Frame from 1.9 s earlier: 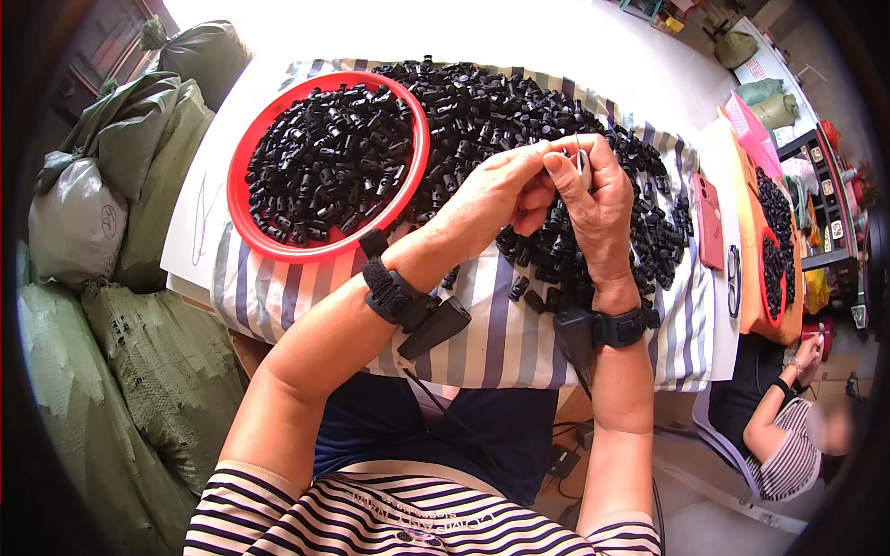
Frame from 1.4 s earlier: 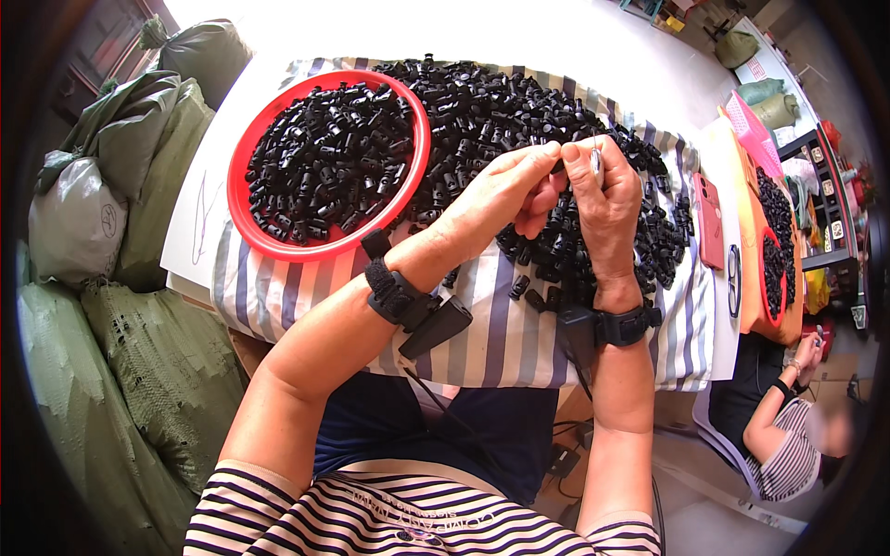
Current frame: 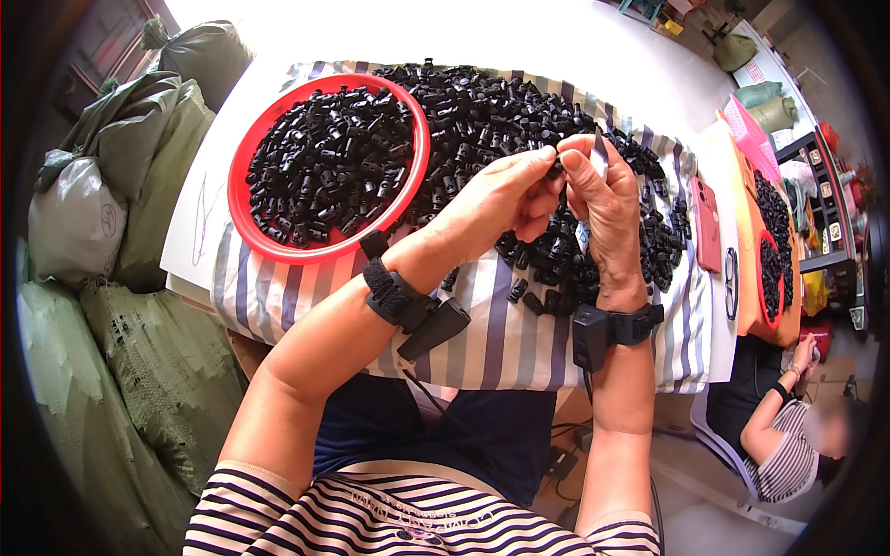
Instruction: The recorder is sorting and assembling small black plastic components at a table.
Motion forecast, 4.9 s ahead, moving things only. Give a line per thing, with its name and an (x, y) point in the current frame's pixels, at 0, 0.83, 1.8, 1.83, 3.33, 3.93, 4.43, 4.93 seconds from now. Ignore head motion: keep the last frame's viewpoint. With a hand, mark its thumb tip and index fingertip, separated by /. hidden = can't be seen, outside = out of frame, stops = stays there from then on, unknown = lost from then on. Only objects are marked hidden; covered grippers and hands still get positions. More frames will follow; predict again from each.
small metal trimming knife: (599, 156) (584, 165) (552, 165) (550, 163) (600, 167) (595, 170) (598, 178) (593, 172)
small black plastic part: (555, 167) (557, 156) (543, 151) (543, 149) (562, 164) (557, 166) (557, 166) (559, 158)
left hand: (546, 144)/(556, 189) (543, 141)/(555, 174) (533, 139)/(550, 171) (531, 137)/(551, 167) (546, 151)/(560, 185) (543, 151)/(547, 200) (543, 155)/(561, 185) (540, 143)/(555, 175)
right hand: (567, 153)/(563, 151) (552, 161)/(551, 153) (541, 172)/(550, 135) (537, 173)/(549, 135) (573, 154)/(563, 156) (561, 163)/(559, 161) (565, 159)/(568, 165) (564, 159)/(563, 146)

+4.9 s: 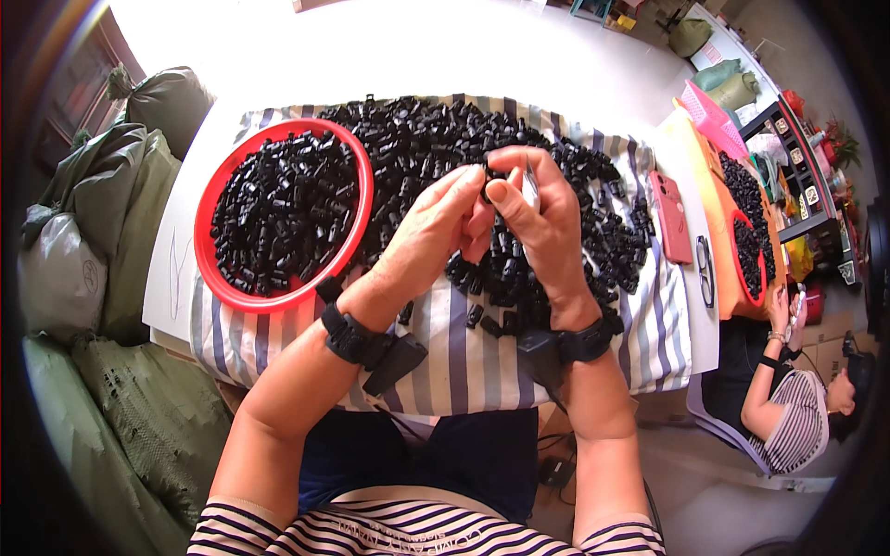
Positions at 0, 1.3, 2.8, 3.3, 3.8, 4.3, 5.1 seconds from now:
small metal trimming knife: (528, 189) (475, 209) (527, 175) (515, 181) (490, 179) (506, 177) (539, 172)
small black plastic part: hidden hidden (492, 188) (485, 174) (480, 173) hidden hidden
left hand: (472, 168)/(492, 197) (356, 126)/(409, 144) (484, 173)/(515, 176) (469, 164)/(484, 202) (463, 165)/(479, 192) (322, 127)/(377, 146) (466, 163)/(480, 188)
right hand: (495, 182)/(496, 167) (459, 212)/(474, 196) (500, 175)/(491, 181) (494, 178)/(491, 166) (471, 194)/(488, 153) (477, 188)/(496, 164) (510, 166)/(502, 178)

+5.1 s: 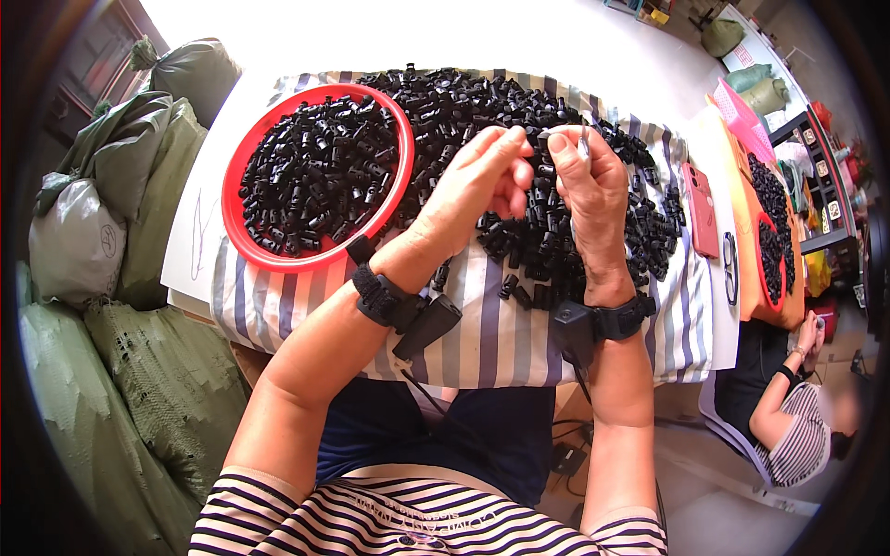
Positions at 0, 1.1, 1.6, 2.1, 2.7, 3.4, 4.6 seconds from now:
small metal trimming knife: (584, 147) (570, 165) (564, 161) (574, 155) (537, 174) (559, 160) (522, 159)
small black plastic part: (547, 143) (541, 152) (538, 145) (535, 160) hidden hidden hidden
left hand: (511, 133)/(524, 159) (518, 133)/(541, 165) (517, 132)/(536, 165) (525, 134)/(531, 183) (447, 100)/(481, 130) (514, 133)/(527, 181) (504, 129)/(518, 163)
right hand: (556, 139)/(546, 151) (539, 147)/(545, 140) (523, 156)/(528, 137) (544, 145)/(541, 148) (525, 179)/(540, 165) (528, 154)/(531, 151) (508, 170)/(524, 125)

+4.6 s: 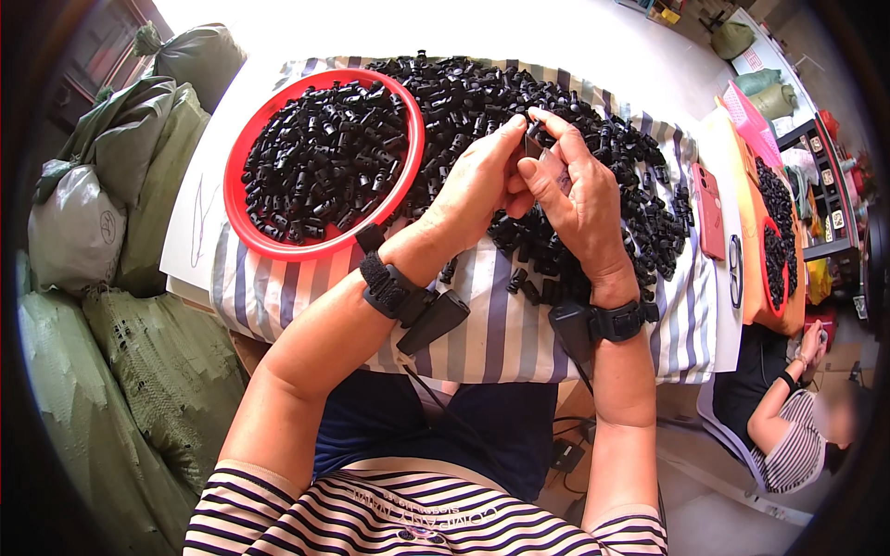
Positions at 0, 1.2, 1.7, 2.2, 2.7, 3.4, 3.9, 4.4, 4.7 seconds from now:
small metal trimming knife: (537, 152) (541, 148) (584, 153) (571, 149) (593, 145) (575, 148) (558, 157) (609, 138) (609, 136)
small black plastic part: (534, 133) (540, 134) (547, 148) (555, 141) (557, 157) (385, 94) hidden hidden hidden
left hand: (519, 120)/(532, 155) (521, 116)/(522, 169) (536, 130)/(537, 177) (538, 122)/(546, 163) (548, 136)/(555, 180) (410, 75)/(451, 106) (502, 103)/(517, 142) (553, 145)/(563, 191) (551, 146)/(560, 189)
right hand: (523, 162)/(540, 117) (520, 159)/(542, 124) (548, 144)/(550, 139) (547, 147)/(544, 144) (566, 141)/(557, 152) (557, 148)/(576, 151) (544, 164)/(561, 160) (585, 133)/(568, 139) (582, 138)/(564, 142)

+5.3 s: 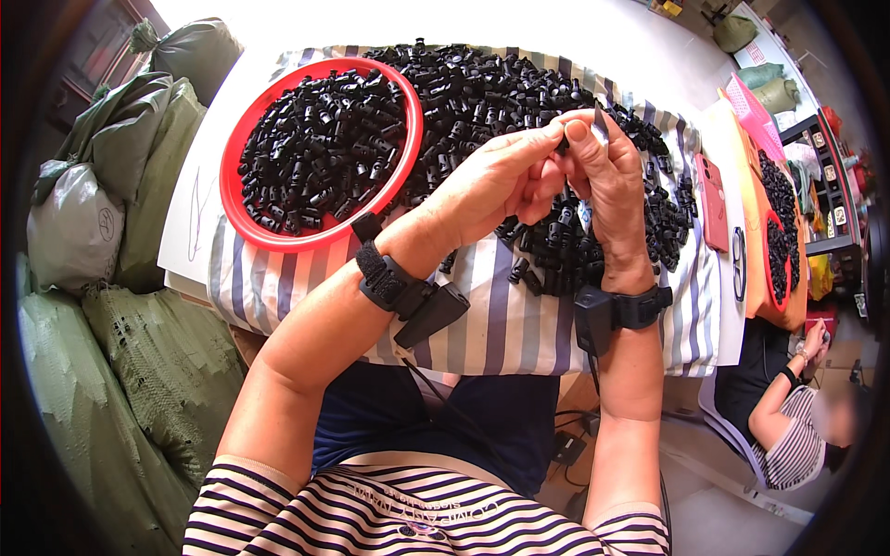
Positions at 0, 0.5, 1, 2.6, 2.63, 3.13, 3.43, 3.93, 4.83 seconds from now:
left hand: (553, 120)/(568, 165) (561, 123)/(563, 160) (547, 120)/(559, 167) (549, 122)/(547, 172) stops

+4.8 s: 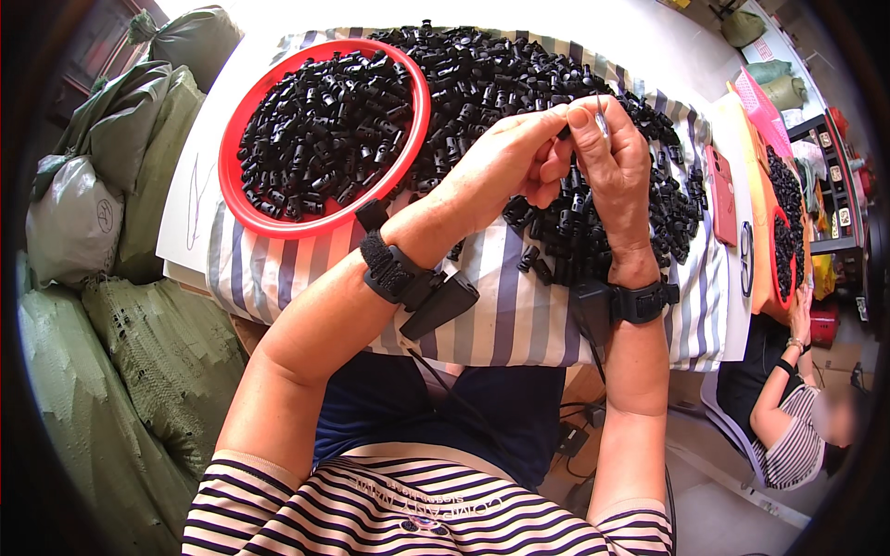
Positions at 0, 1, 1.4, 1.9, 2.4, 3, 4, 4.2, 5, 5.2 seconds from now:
small metal trimming knife: (602, 122) (601, 124) (606, 123) (614, 122) (555, 136) (549, 156) (547, 134) (572, 133) (551, 142) (595, 127)
small black plastic part: (563, 132) (562, 132) (566, 132) (541, 93) (374, 48) hidden hidden hidden hidden hidden
small black plastic part: hidden hidden hidden hidden hidden hidden hidden hidden (529, 132) (553, 114)
left hand: (564, 105)/(558, 157) (563, 107)/(557, 158) (563, 107)/(561, 157) (533, 77)/(546, 126) (368, 51)/(403, 52) (515, 73)/(534, 107) (496, 72)/(509, 94) (493, 73)/(504, 91) (507, 84)/(520, 87) (526, 93)/(541, 100)
right hand: (574, 112)/(570, 123) (573, 111)/(569, 123) (577, 110)/(570, 121) (585, 106)/(585, 120) (533, 145)/(554, 141) (530, 160)/(543, 140) (539, 145)/(556, 131) (558, 141)/(577, 128) (543, 153)/(559, 140) (559, 114)/(558, 121)

